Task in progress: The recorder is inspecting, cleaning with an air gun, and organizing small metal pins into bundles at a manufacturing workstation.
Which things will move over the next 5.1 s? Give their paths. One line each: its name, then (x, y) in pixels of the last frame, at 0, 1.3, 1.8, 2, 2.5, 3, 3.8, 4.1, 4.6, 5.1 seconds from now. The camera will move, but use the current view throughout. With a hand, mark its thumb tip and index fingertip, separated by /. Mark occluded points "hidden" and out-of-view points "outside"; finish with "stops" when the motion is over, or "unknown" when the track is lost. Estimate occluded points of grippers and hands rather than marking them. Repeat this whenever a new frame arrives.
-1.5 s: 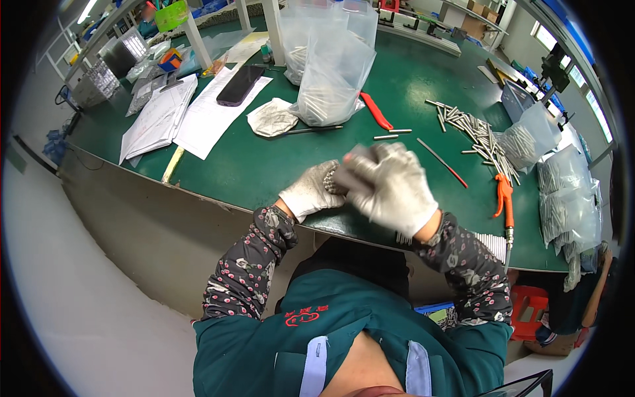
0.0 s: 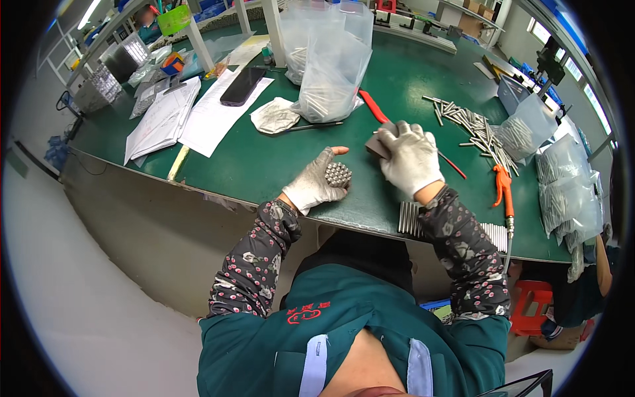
bundle of metal pins: (337, 176) (327, 177) (331, 178) (330, 179) (333, 179) (332, 179) (328, 188) (332, 180) stops
brown sanding block: (380, 145) (398, 159) (398, 159) (398, 159) (398, 159) (390, 154) (335, 168) (392, 148) (369, 146) (396, 154)
left hand: (348, 196)/(348, 157) (335, 205)/(328, 138) (340, 205)/(327, 138) (341, 200)/(331, 150) (338, 205)/(332, 166) (339, 203)/(328, 162) (341, 204)/(340, 172) (340, 206)/(332, 168) (343, 199)/(334, 171) (338, 201)/(331, 166)
right hand: (383, 160)/(384, 140) (326, 188)/(333, 167) (332, 191)/(338, 166) (330, 191)/(337, 169) (333, 192)/(342, 165) (393, 170)/(400, 139) (355, 178)/(347, 157) (395, 165)/(397, 141) (366, 155)/(371, 147) (395, 170)/(403, 149)

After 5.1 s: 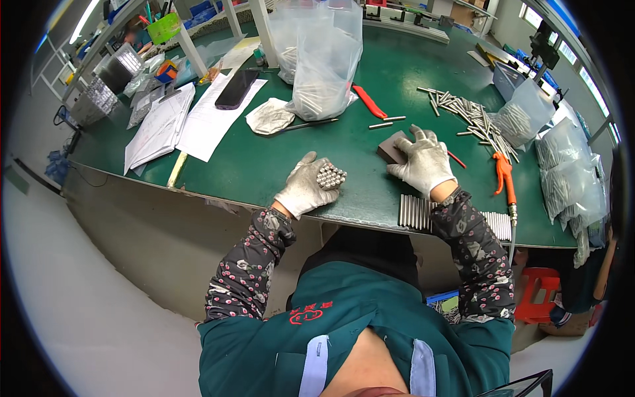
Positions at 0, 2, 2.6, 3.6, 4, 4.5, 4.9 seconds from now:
bundle of metal pins: (330, 177) (341, 252) (392, 173) hidden hidden hidden hidden
clear plastic bag of pins: (325, 75) (325, 75) (325, 75) (320, 97) (333, 85) (324, 75) (315, 75)
left hand: (337, 200)/(328, 165) (359, 272)/(340, 236) (328, 205)/(326, 164) (290, 80)/(298, 73) (293, 70)/(298, 63) (280, 60)/(284, 52) (272, 80)/(298, 44)
right hand: (393, 165)/(400, 143) (334, 239)/(331, 241) (388, 132)/(384, 147) (312, 92)/(312, 92) (385, 74)/(372, 73) (380, 63)/(369, 49) (502, 261)/(488, 269)

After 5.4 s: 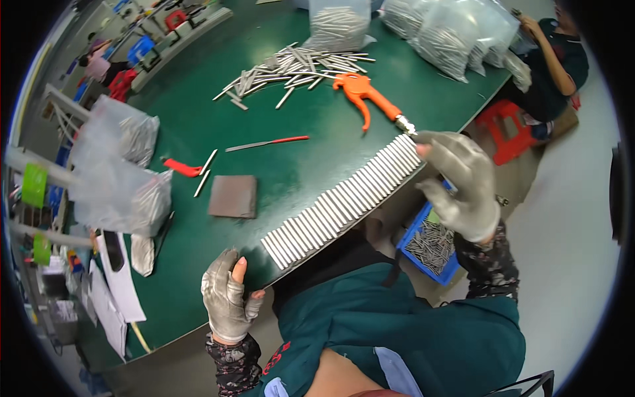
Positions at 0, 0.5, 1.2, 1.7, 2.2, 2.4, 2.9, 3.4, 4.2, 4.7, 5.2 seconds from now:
batch of metal pins: (329, 214) (329, 214) (329, 214) (339, 218) (342, 213) (354, 207) (358, 206) (349, 210) (317, 231) (304, 230) (307, 251)
left hand: (264, 289)/(245, 260) (287, 278)/(263, 240) (284, 274)/(259, 238) (297, 273)/(277, 236) (307, 271)/(283, 229) (330, 273)/(307, 222) (332, 269)/(317, 220) (326, 277)/(312, 226) (302, 294)/(284, 251) (280, 283)/(252, 256) (296, 289)/(274, 262)
right hand: (427, 191)/(427, 156) (403, 192)/(411, 162) (417, 164)/(428, 146) (417, 167)/(422, 159) (416, 158)/(426, 143) (409, 157)/(426, 142) (416, 156)/(428, 141) (406, 159)/(417, 138) (345, 258)/(340, 207) (340, 217)/(340, 171) (333, 239)/(330, 208)

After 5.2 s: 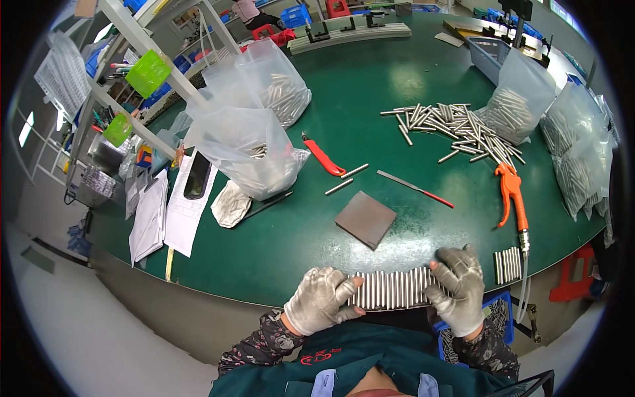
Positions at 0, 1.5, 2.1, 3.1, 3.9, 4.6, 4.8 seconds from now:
batch of metal pins: (394, 290) (379, 283) (388, 284) (384, 318) (365, 305) (338, 244) (336, 242)
left hand: (360, 314)/(358, 282) (368, 305)/(375, 266) (366, 302)/(371, 287) (369, 303)/(400, 288) (376, 327)/(383, 307) (348, 263)/(340, 226) (352, 268)/(344, 230)
right hand: (423, 293)/(435, 265) (364, 295)/(373, 257) (371, 309)/(377, 275) (369, 345)/(369, 298) (409, 305)/(382, 265) (343, 258)/(345, 230) (343, 256)/(342, 229)

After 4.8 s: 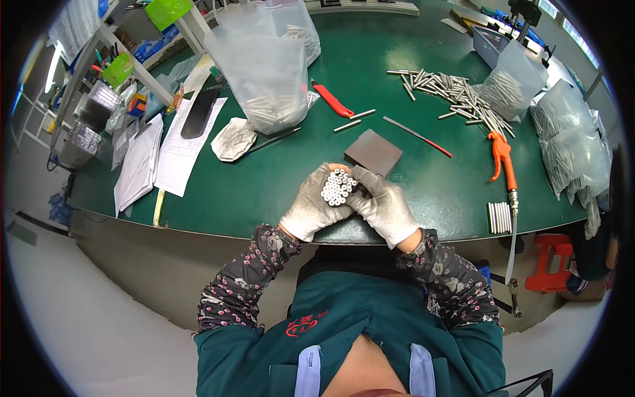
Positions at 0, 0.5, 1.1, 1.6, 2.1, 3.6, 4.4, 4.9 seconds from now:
batch of metal pins: (338, 188) (343, 185) (347, 186) stops
left hand: (356, 213)/(349, 175) (360, 206)/(338, 138) (363, 207)/(344, 135) (360, 207)/(349, 135) (362, 211)/(347, 133) (361, 205)/(352, 133) (359, 206)/(356, 175) (358, 206)/(356, 142)
right hand: (348, 199)/(348, 172) (357, 191)/(355, 173) (360, 199)/(360, 178) (355, 175)/(357, 166) (352, 170)/(364, 169) (393, 141)/(395, 144) (365, 191)/(364, 183) (368, 189)/(368, 181)

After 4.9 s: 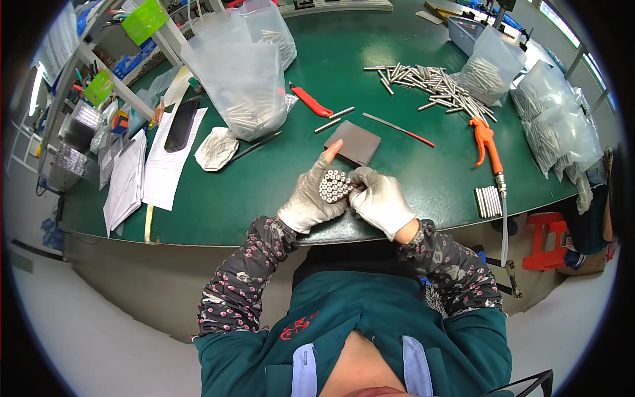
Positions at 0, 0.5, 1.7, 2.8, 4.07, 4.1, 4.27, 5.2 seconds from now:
orange air gun: (485, 141) (485, 141) (530, 205) (442, 189) (422, 187) (420, 193) (422, 192) (430, 191)
left hand: (346, 203)/(338, 141) (347, 206)/(329, 136) (338, 206)/(331, 140) (351, 204)/(350, 175) (345, 208)/(346, 149) (346, 207)/(346, 149) (347, 206)/(345, 146) (347, 206)/(351, 168)
right hand: (354, 186)/(353, 178) (355, 191)/(353, 183) (527, 223)/(504, 191) (443, 222)/(448, 212) (426, 225)/(439, 217) (426, 224)/(439, 217) (427, 227)/(439, 216) (434, 227)/(445, 214)

